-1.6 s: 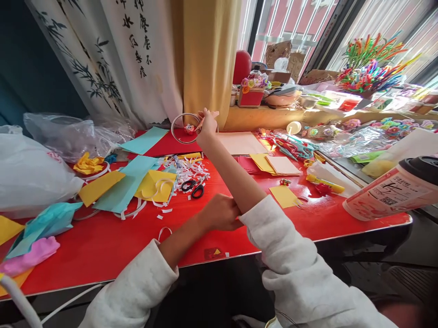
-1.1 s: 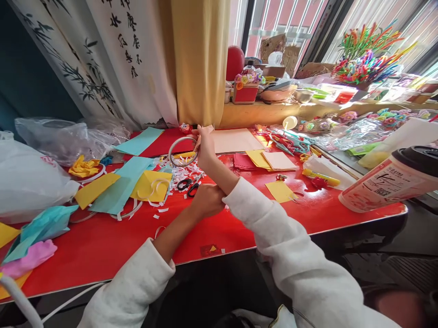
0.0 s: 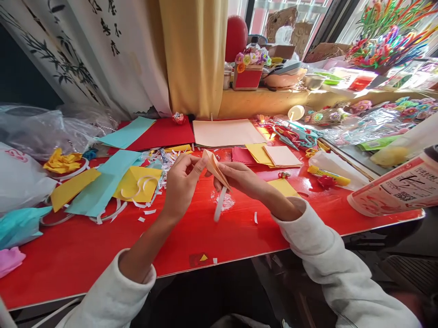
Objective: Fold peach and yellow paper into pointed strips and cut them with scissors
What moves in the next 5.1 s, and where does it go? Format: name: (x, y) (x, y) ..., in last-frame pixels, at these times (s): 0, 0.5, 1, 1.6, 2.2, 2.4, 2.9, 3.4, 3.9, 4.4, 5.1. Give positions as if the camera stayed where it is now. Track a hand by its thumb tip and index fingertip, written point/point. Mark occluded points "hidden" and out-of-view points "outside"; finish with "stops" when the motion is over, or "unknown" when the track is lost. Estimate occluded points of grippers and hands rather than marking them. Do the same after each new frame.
white tape roll: (220, 202) (216, 198) (214, 195) (219, 163) (219, 158) (215, 158) (216, 162) (223, 174) (234, 200) (225, 204) (224, 199)
folded pointed peach paper: (214, 167) (212, 166) (197, 159) (184, 156) (205, 170) (194, 163) (202, 166) (200, 164) (201, 163) (204, 168) (208, 172)
left hand: (206, 160)/(205, 167) (212, 163)/(208, 170) (195, 155)/(193, 161) (184, 147)/(189, 152) (203, 160)/(208, 160) (193, 154)/(198, 154) (199, 157)/(202, 162) (203, 160)/(200, 162) (205, 164)/(201, 162) (215, 170)/(207, 170) (214, 167)/(215, 173)
right hand: (220, 164)/(214, 181) (217, 165)/(217, 180) (212, 182)/(209, 184) (234, 151)/(226, 147) (231, 151)/(227, 150) (217, 174)/(223, 154) (214, 179)/(203, 173) (221, 166)/(214, 167) (226, 199)/(204, 175) (218, 186)/(208, 154) (215, 176)/(211, 158)

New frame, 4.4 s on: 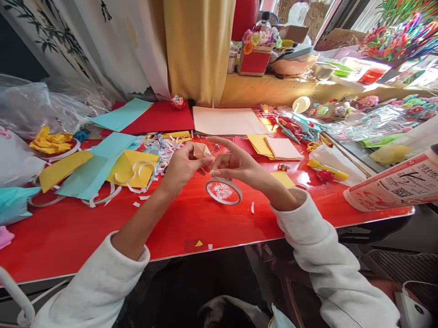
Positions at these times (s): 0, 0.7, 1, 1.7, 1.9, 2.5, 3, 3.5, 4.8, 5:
white tape roll: (224, 191) (222, 187) (223, 189) (222, 194) (224, 196) (223, 192) (225, 198) (224, 202) (229, 207) (230, 208)
folded pointed peach paper: (203, 154) (207, 159) (208, 159) (210, 163) (210, 165) (218, 165) (209, 155) (205, 153) (204, 157) (203, 160)
left hand: (214, 156)/(206, 156) (214, 153)/(215, 160) (213, 152)/(214, 165) (213, 155)/(214, 170) (214, 158)/(210, 173) (216, 167)/(219, 157) (204, 147)/(206, 144) (210, 152)/(207, 159) (214, 159)/(206, 164) (212, 158)/(205, 160)
right hand: (217, 172)/(208, 139) (215, 163)/(211, 144) (214, 164)/(212, 145) (212, 164)/(223, 156) (211, 165)/(224, 157) (217, 155)/(224, 151) (213, 164)/(217, 170) (209, 172)/(215, 178) (206, 182)/(214, 188) (207, 184)/(216, 189)

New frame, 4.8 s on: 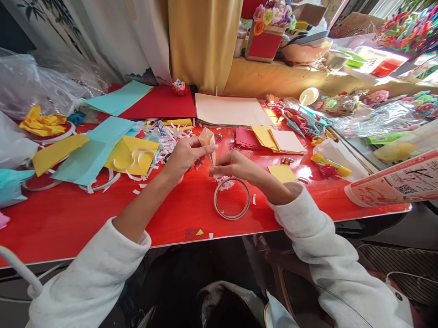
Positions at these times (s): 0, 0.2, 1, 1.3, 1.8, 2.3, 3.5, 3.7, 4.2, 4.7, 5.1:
white tape roll: (231, 198) (232, 198) (232, 196) (232, 197) (232, 186) (230, 192) (215, 187) (214, 189) (217, 179) stops
folded pointed peach paper: (208, 145) (206, 148) (210, 150) (209, 155) (226, 133) (241, 124) (212, 141) (212, 142) (220, 140) (217, 140) (216, 141)
left hand: (218, 147)/(210, 153) (216, 146)/(208, 148) (219, 149)/(214, 155) (218, 150)/(212, 156) (210, 131)/(211, 140) (229, 155)/(222, 154) (217, 140)/(214, 138) (216, 140)/(213, 144) (218, 143)/(215, 130) (216, 145)/(210, 115) (214, 145)/(208, 121)
right hand: (209, 171)/(216, 178) (210, 173)/(218, 179) (209, 163)/(217, 175) (210, 171)/(219, 179) (220, 145)/(220, 158) (229, 135)/(220, 141) (213, 153)/(216, 163) (213, 155)/(212, 161) (220, 143)/(219, 152) unknown

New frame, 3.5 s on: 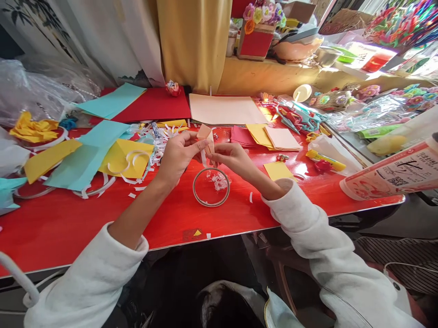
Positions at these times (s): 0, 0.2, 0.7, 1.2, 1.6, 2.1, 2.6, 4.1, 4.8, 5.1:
white tape roll: (211, 187) (209, 189) (212, 179) (210, 178) (210, 178) (209, 179) (208, 182) (212, 184) (217, 165) (219, 159)
folded pointed peach paper: (206, 141) (206, 143) (213, 140) (211, 140) (209, 141) (207, 143) (205, 144) (204, 146) (188, 139) (188, 139)
left hand: (210, 140)/(208, 138) (209, 140)/(207, 145) (211, 143)/(208, 130) (210, 145)/(202, 116) (208, 145)/(201, 121) (208, 146)/(204, 128) (207, 146)/(201, 135) (208, 137)/(205, 148) (183, 129)/(181, 137) (182, 128)/(181, 137)
right hand: (207, 153)/(211, 163) (207, 155)/(207, 161) (214, 143)/(214, 152) unknown

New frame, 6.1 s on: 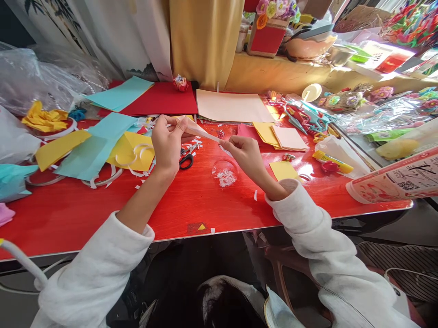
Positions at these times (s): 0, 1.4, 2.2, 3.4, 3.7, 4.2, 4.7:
white tape roll: (224, 170) (232, 164) (232, 160) (227, 157) (223, 150) (222, 149) (217, 150)
folded pointed peach paper: (196, 130) (207, 136) (198, 122) (213, 174) (215, 173) (214, 175) (212, 176)
left hand: (188, 116)/(180, 125) (216, 135)/(211, 142) (206, 124)/(213, 138) (230, 154)/(228, 157) (231, 157)/(227, 161) (231, 157)/(230, 155) (228, 153)/(216, 160)
right hand: (223, 141)/(236, 153) (215, 149)/(215, 154) (218, 147)/(217, 151) (229, 140)/(225, 139) (228, 143)/(223, 141) (227, 144)/(223, 143) (221, 151)/(213, 139)

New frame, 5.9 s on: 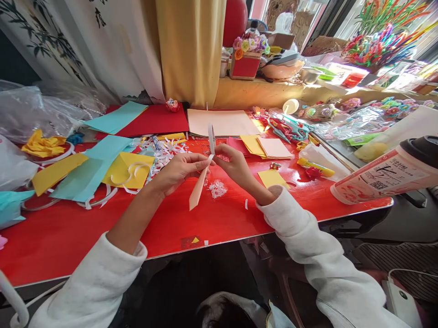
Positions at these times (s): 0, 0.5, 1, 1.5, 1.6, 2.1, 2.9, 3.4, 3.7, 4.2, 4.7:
white tape roll: (211, 140) (221, 139) (219, 140) (211, 140) (201, 124) (146, 92) (147, 100) (156, 108) (154, 110) (174, 130) (187, 136)
folded pointed peach paper: (198, 189) (206, 187) (211, 182) (209, 175) (201, 166) (164, 144) (163, 145) (169, 149) (167, 148) (181, 156) (194, 161)
black-handled scissors: (169, 169) (169, 169) (169, 169) (169, 169) (169, 169) (168, 171) (182, 168) (195, 163) (202, 162) (213, 145) (207, 160)
left hand: (211, 162)/(214, 162) (215, 166)/(220, 159) (214, 166)/(218, 157) (208, 158)/(211, 152) (196, 147)/(198, 140) (154, 123)/(154, 112) (154, 122)/(155, 112) (160, 125)/(161, 117) (159, 125)/(160, 117) (178, 138)/(179, 128) (192, 147)/(192, 130)
right hand: (213, 156)/(211, 157) (219, 152)/(216, 158) (220, 153)/(215, 158) (215, 157)/(209, 149) (216, 154)/(212, 138) (174, 178)/(170, 172) (194, 163)/(205, 158) (196, 167)/(201, 157) (208, 165)/(207, 157) (207, 151)/(205, 144) (203, 164)/(200, 170)

